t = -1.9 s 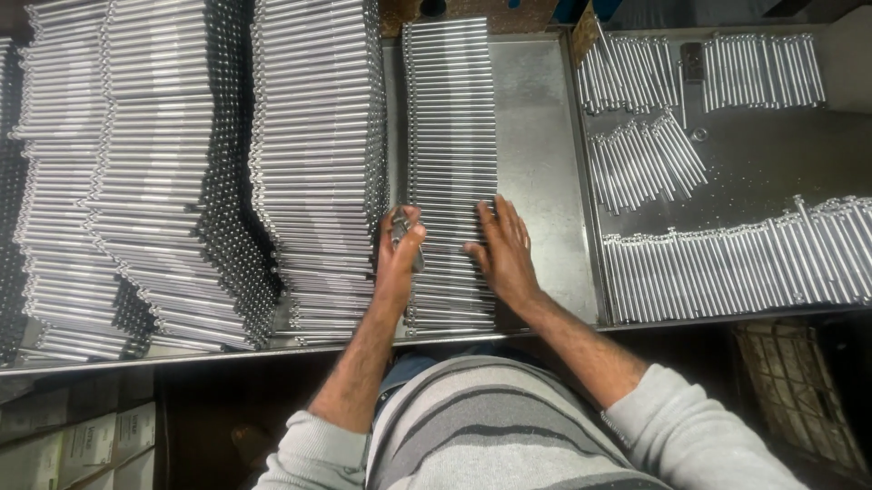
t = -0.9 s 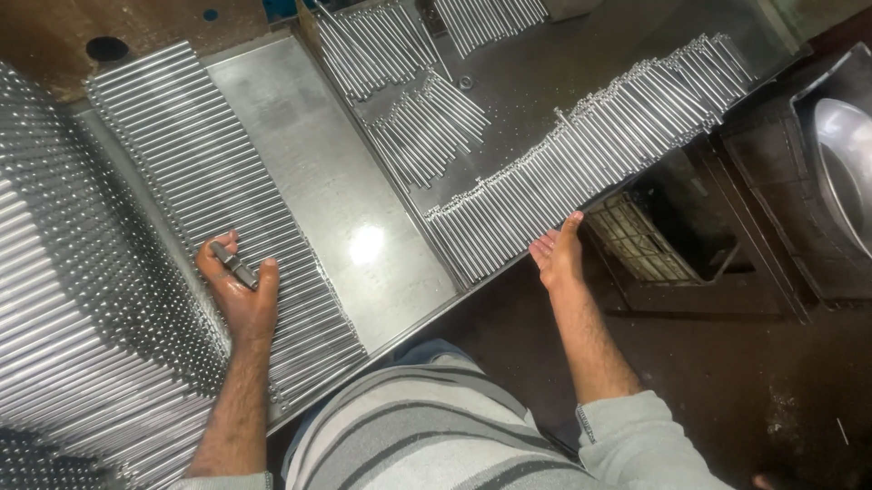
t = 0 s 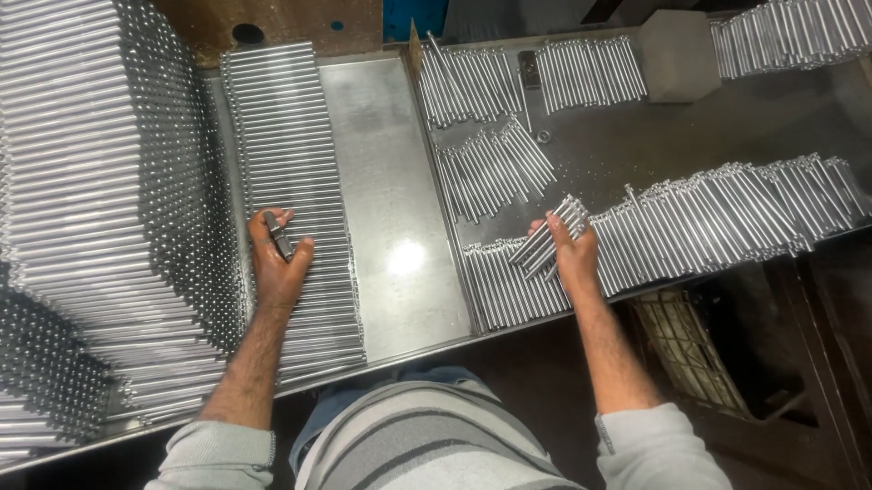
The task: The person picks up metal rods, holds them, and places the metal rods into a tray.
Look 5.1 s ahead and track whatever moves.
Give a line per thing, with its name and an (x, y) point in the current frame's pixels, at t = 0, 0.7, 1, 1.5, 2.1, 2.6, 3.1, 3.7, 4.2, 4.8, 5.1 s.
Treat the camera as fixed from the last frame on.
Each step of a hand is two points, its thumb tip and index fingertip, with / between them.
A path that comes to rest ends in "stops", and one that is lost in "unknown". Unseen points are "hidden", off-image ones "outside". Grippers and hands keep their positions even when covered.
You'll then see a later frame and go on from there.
small metal gauge with holes: (279, 237) (280, 343) (295, 353) (292, 356) (300, 332) (301, 347) (287, 348) (278, 367) (285, 373) (283, 377) (284, 364)
bunch of metal rods: (550, 235) (372, 271) (316, 301) (329, 305) (342, 297) (485, 140) (349, 237) (320, 304) (331, 304) (491, 171) (357, 263)
left hand: (310, 241)/(278, 215) (258, 309)/(295, 307) (275, 318)/(304, 321) (286, 325)/(300, 341) (338, 332)/(308, 297) (323, 367)/(319, 326) (258, 313)/(304, 312) (250, 323)/(292, 332) (250, 325)/(297, 336) (251, 335)/(304, 341) (254, 321)/(305, 327)
right hand: (552, 220)/(549, 217) (377, 295)/(380, 284) (315, 326)/(313, 324) (320, 331)/(322, 333) (319, 324)/(321, 322) (457, 152)/(458, 149) (355, 259)/(357, 251) (324, 323)/(327, 325) (330, 333)/(334, 332) (479, 192)/(489, 190) (361, 280)/(357, 264)

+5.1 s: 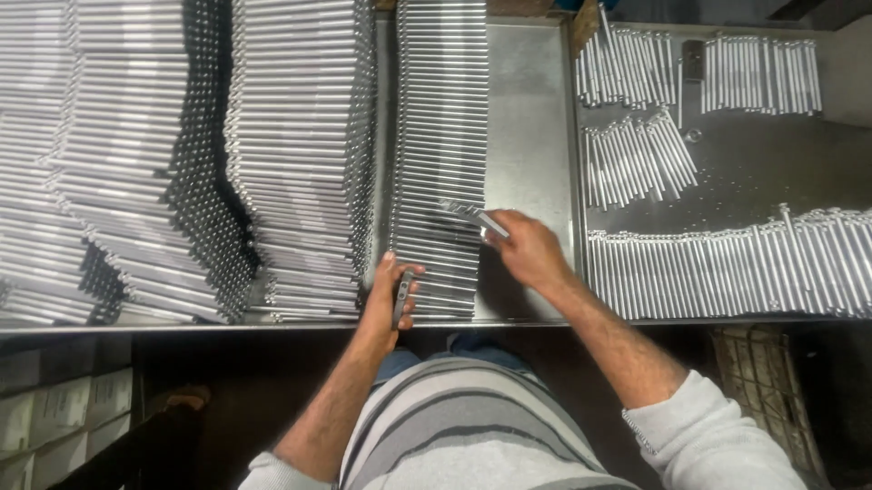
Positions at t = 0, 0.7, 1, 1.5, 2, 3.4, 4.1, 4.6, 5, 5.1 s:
small metal gauge with holes: (402, 298) (404, 300) (403, 305) (393, 297) (396, 294) (383, 301) (408, 290) (393, 300) (406, 289) (408, 285)
bunch of metal rods: (480, 220) (434, 267) (444, 273) (443, 276) (436, 236) (443, 249) (443, 254) (442, 251) (421, 267) (421, 275)
left hand: (387, 252)/(423, 269) (405, 268)/(418, 279) (412, 262)/(413, 279) (392, 267)/(413, 271) (384, 250)/(411, 267) (372, 262)/(402, 274) (396, 244)/(419, 264) (381, 255)/(409, 276) (398, 247)/(420, 265) (409, 252)/(421, 261)
right hand: (486, 237)/(483, 221) (427, 283)/(432, 287) (427, 291)/(438, 294) (426, 296)/(435, 298) (452, 255)/(443, 241) (457, 271)/(450, 256) (458, 268)/(447, 277) (456, 262)/(442, 255) (437, 275)/(430, 279) (427, 283)/(423, 295)

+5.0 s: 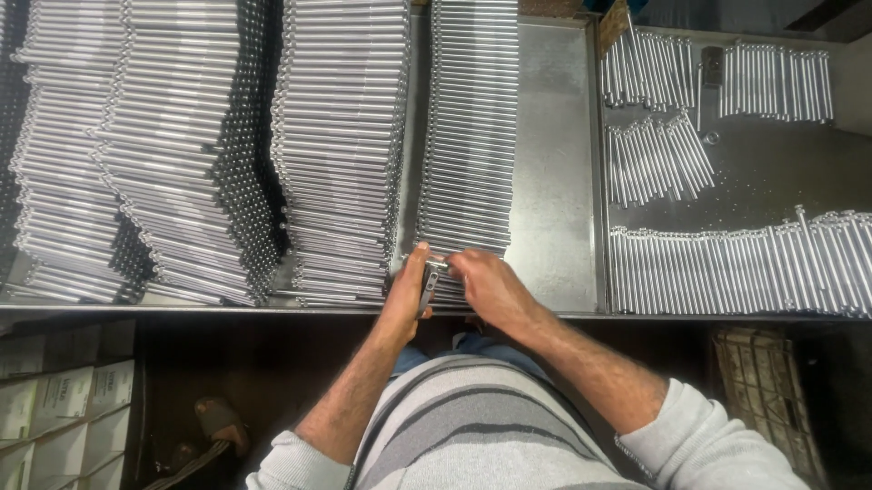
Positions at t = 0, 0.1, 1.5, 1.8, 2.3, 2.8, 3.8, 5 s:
small metal gauge with holes: (428, 287) (430, 283) (443, 233) (453, 227) (448, 205) (451, 205) (437, 223) (432, 297)
bunch of metal rods: hidden hidden hidden hidden (753, 295) (709, 247) (740, 271) (462, 260)
left hand: (423, 244)/(441, 264) (433, 250)/(442, 260) (460, 218)/(445, 205) (478, 227)/(459, 203) (475, 212)/(455, 184) (478, 216)/(455, 184) (463, 235)/(441, 200) (430, 264)/(435, 281)
right hand: (459, 274)/(452, 278) (449, 282)/(446, 293) (525, 235)/(530, 219) (685, 291)/(694, 283) (821, 316)/(749, 325) (757, 262)/(740, 283) (750, 269)/(759, 266) (459, 287)/(461, 287)

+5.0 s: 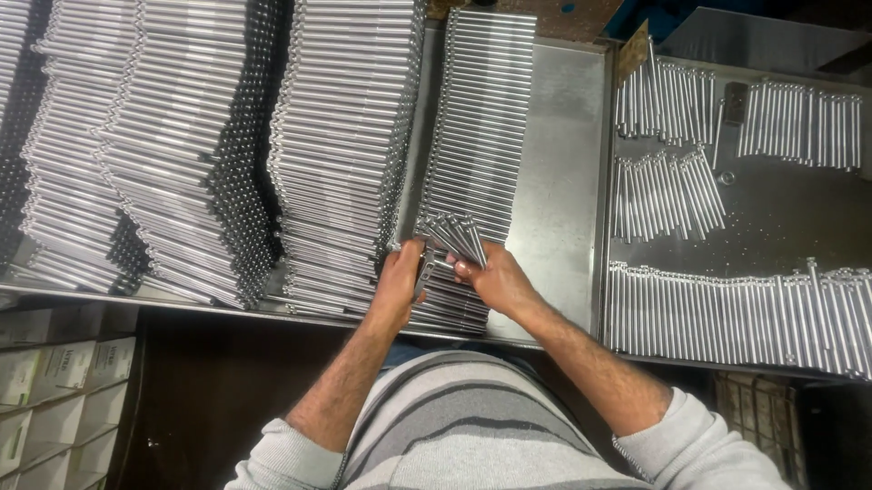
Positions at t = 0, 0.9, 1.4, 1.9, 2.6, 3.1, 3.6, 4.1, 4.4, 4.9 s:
small metal gauge with holes: (424, 272) (409, 281) (420, 273) (406, 281) (417, 271) (409, 276) (428, 270) (422, 285) (438, 280) (435, 278)
bunch of metal rods: (456, 240) (458, 226) (455, 233) (469, 201) (451, 227) (449, 241) (446, 243) (459, 233) (465, 234) (464, 251)
left hand: (424, 239)/(428, 258) (398, 239)/(425, 255) (416, 233)/(428, 252) (396, 238)/(423, 258) (410, 229)/(424, 251) (399, 233)/(419, 256) (423, 241)/(439, 246) (418, 238)/(439, 263) (436, 236)/(450, 261) (440, 245)/(450, 263)
right hand: (451, 264)/(453, 265) (478, 248)/(474, 233) (466, 254)/(466, 254) (480, 219)/(484, 219) (464, 244)/(463, 240) (467, 260)/(462, 258) (451, 270)/(445, 269) (485, 255)/(479, 248) (490, 251)/(477, 246) (449, 265)/(453, 284)

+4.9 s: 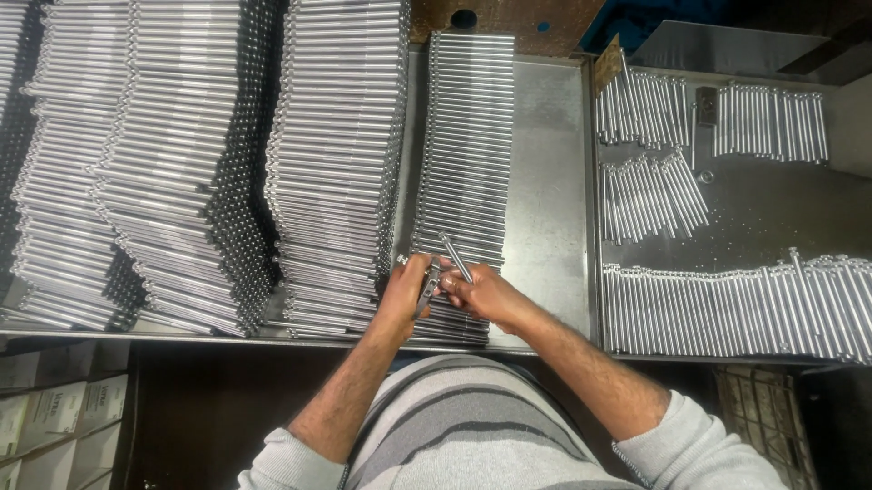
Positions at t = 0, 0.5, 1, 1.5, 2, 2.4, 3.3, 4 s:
small metal gauge with holes: (428, 290) (413, 293) (404, 293) (433, 284) (415, 289) (419, 240) (450, 236) (446, 226)
bunch of metal rods: (455, 261) (453, 264) (453, 233) (444, 269) (450, 242) (469, 246) hidden hidden
left hand: (430, 257)/(442, 274) (417, 257)/(438, 262) (396, 259)/(419, 266) (432, 251)/(446, 263) (406, 250)/(433, 268) (436, 233)/(426, 222) (471, 253)/(459, 210) (464, 242)/(451, 199)
right hand: (441, 276)/(446, 294) (451, 278)/(455, 294) (471, 246)/(463, 240) (448, 281)/(448, 293) (469, 261)/(465, 264) (565, 244)/(530, 231) (469, 92)/(458, 65) (513, 25)/(499, 26)

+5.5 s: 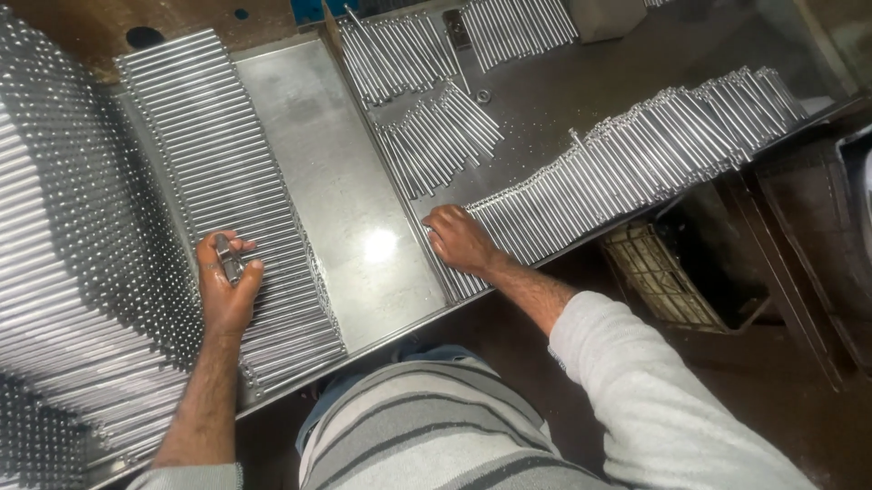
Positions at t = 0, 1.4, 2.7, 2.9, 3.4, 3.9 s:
small metal gauge with holes: (229, 260) (260, 363) (260, 367) (275, 355) (282, 347) (280, 344)
bunch of metal rods: (456, 256) (327, 270) (269, 289) (260, 295) (261, 317) (270, 309)
left hand: (260, 261)/(232, 234) (229, 336)/(266, 323) (222, 343)/(268, 332) (237, 322)/(281, 318) (243, 313)/(285, 314) (252, 311)/(287, 310)
right hand: (428, 234)/(424, 224) (343, 281)/(348, 284) (330, 285)/(331, 285) (319, 279)/(313, 276) (307, 313)/(300, 310) (310, 313)/(310, 312)

